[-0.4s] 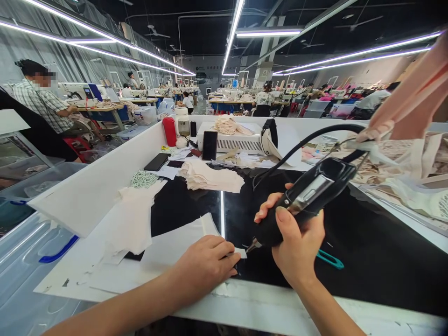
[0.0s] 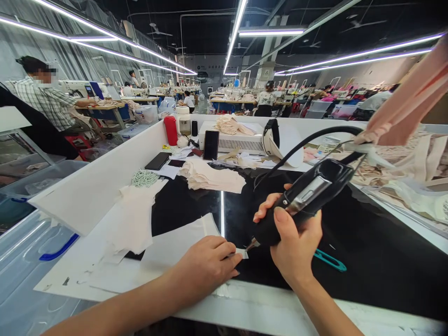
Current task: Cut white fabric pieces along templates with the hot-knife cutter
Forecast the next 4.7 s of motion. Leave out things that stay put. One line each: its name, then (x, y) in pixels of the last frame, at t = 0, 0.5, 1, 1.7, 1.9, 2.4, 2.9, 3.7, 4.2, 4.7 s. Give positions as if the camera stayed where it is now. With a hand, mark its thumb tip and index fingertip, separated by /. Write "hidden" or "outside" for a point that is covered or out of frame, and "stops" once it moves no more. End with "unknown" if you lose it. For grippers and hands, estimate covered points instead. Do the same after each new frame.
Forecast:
black hot-knife cutter: (302, 199) (310, 205) (309, 206) (291, 196) (285, 195) (300, 197) (301, 200) (304, 206) (301, 198) (295, 189)
white fabric piece: (193, 242) (192, 242) (192, 237) (195, 236) (194, 235) (194, 235) (194, 235) (194, 235) (209, 232) (208, 246)
left hand: (239, 271)/(241, 258) (238, 271)/(241, 258) (229, 266)/(232, 257) (228, 265)/(232, 255) (229, 264)/(232, 257) (229, 264)/(232, 257) (228, 264)/(232, 257) (228, 263)/(231, 256) (213, 249)/(219, 246) (205, 256)/(207, 260)
right hand: (273, 204)/(286, 191) (279, 208)/(292, 193) (277, 210)/(292, 196) (262, 199)/(280, 186) (256, 200)/(274, 186) (264, 199)/(284, 186) (266, 203)/(284, 189) (270, 209)/(287, 193) (273, 201)/(288, 188) (269, 190)/(279, 191)

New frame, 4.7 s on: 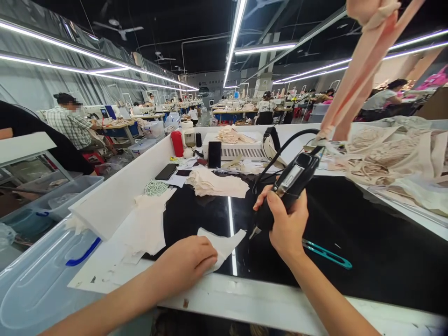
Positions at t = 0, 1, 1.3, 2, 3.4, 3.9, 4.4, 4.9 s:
black hot-knife cutter: (289, 189) (270, 193) (267, 193) (266, 198) hidden hidden (278, 195) (287, 206)
white fabric piece: (217, 247) (205, 257) (204, 257) (203, 258) (225, 250) (218, 243) (212, 251) (218, 254)
left hand: (214, 257)/(216, 262) (227, 260)/(235, 245) (227, 261)/(235, 244) (225, 263)/(240, 241) (227, 253)/(224, 244) (214, 259)/(222, 258) (201, 240)/(213, 240) (214, 233)/(227, 231)
right hand: (266, 190)/(277, 192) (250, 197)/(258, 195) (248, 199)/(255, 198) (244, 206)/(252, 204) unknown

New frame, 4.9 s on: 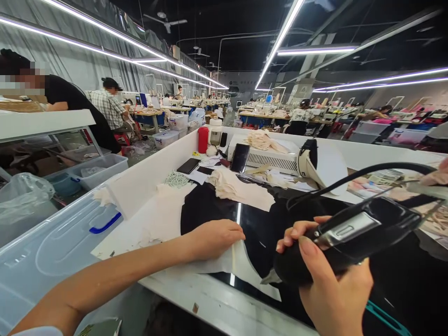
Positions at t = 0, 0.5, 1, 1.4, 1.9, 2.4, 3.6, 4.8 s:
black hot-knife cutter: (346, 239) (361, 255) (348, 228) (305, 195) (300, 200) (305, 203) (310, 209) (325, 216)
left hand: (230, 239)/(244, 241) (229, 242)/(241, 245) (230, 243)/(241, 246) (231, 246)/(242, 245) (232, 246)/(243, 246) (232, 246)/(242, 245) (234, 256)/(240, 260) (232, 255)/(239, 259)
right hand: (297, 233)/(316, 225) (305, 242)/(328, 234) (303, 222)/(326, 214) (272, 194)/(291, 190) (269, 196)/(286, 192) (274, 201)/(292, 197) (275, 205)/(293, 201) (286, 210)/(304, 206)

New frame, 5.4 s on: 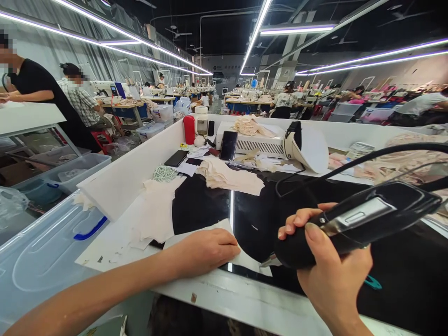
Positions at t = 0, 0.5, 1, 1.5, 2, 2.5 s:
black hot-knife cutter: (354, 222) (310, 200) (307, 200) (309, 204) (339, 216) (337, 211)
white fabric piece: (214, 243) (213, 235) (213, 234) (213, 233) (209, 233) (209, 234)
left hand: (232, 255)/(239, 258) (232, 256)/(240, 256) (233, 257)/(240, 256) (232, 256)/(240, 256) (241, 261)/(245, 259) (239, 263)/(246, 261)
right hand: (300, 219)/(321, 209) (274, 199)/(290, 195) (270, 199)/(285, 195) (274, 202)/(288, 198) (296, 213)/(313, 205) (293, 206)/(311, 203)

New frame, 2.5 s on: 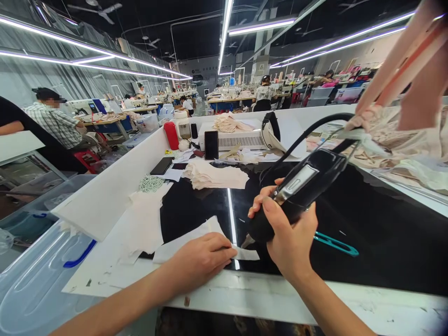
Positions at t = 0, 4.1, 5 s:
black hot-knife cutter: (298, 193) (354, 168) (354, 168)
white fabric piece: (198, 236) (221, 306) (220, 307)
teal thread snips: (332, 243) (245, 269) (244, 268)
left hand: (230, 259)/(237, 256) (247, 268)/(235, 267) (247, 273)/(234, 270)
right hand: (261, 195)/(278, 189) (245, 273)/(233, 280) (243, 272)/(235, 285)

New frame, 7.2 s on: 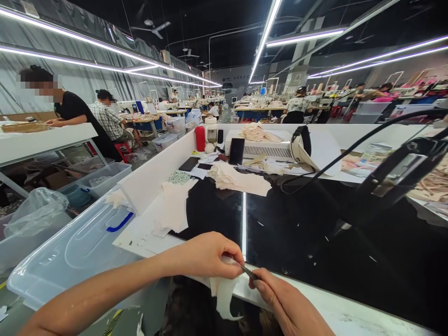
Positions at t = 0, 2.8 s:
white fabric piece: (223, 289) (248, 190)
left hand: (238, 274)/(241, 276) (240, 165)/(234, 173)
right hand: (257, 277)/(254, 294) (251, 179)/(253, 181)

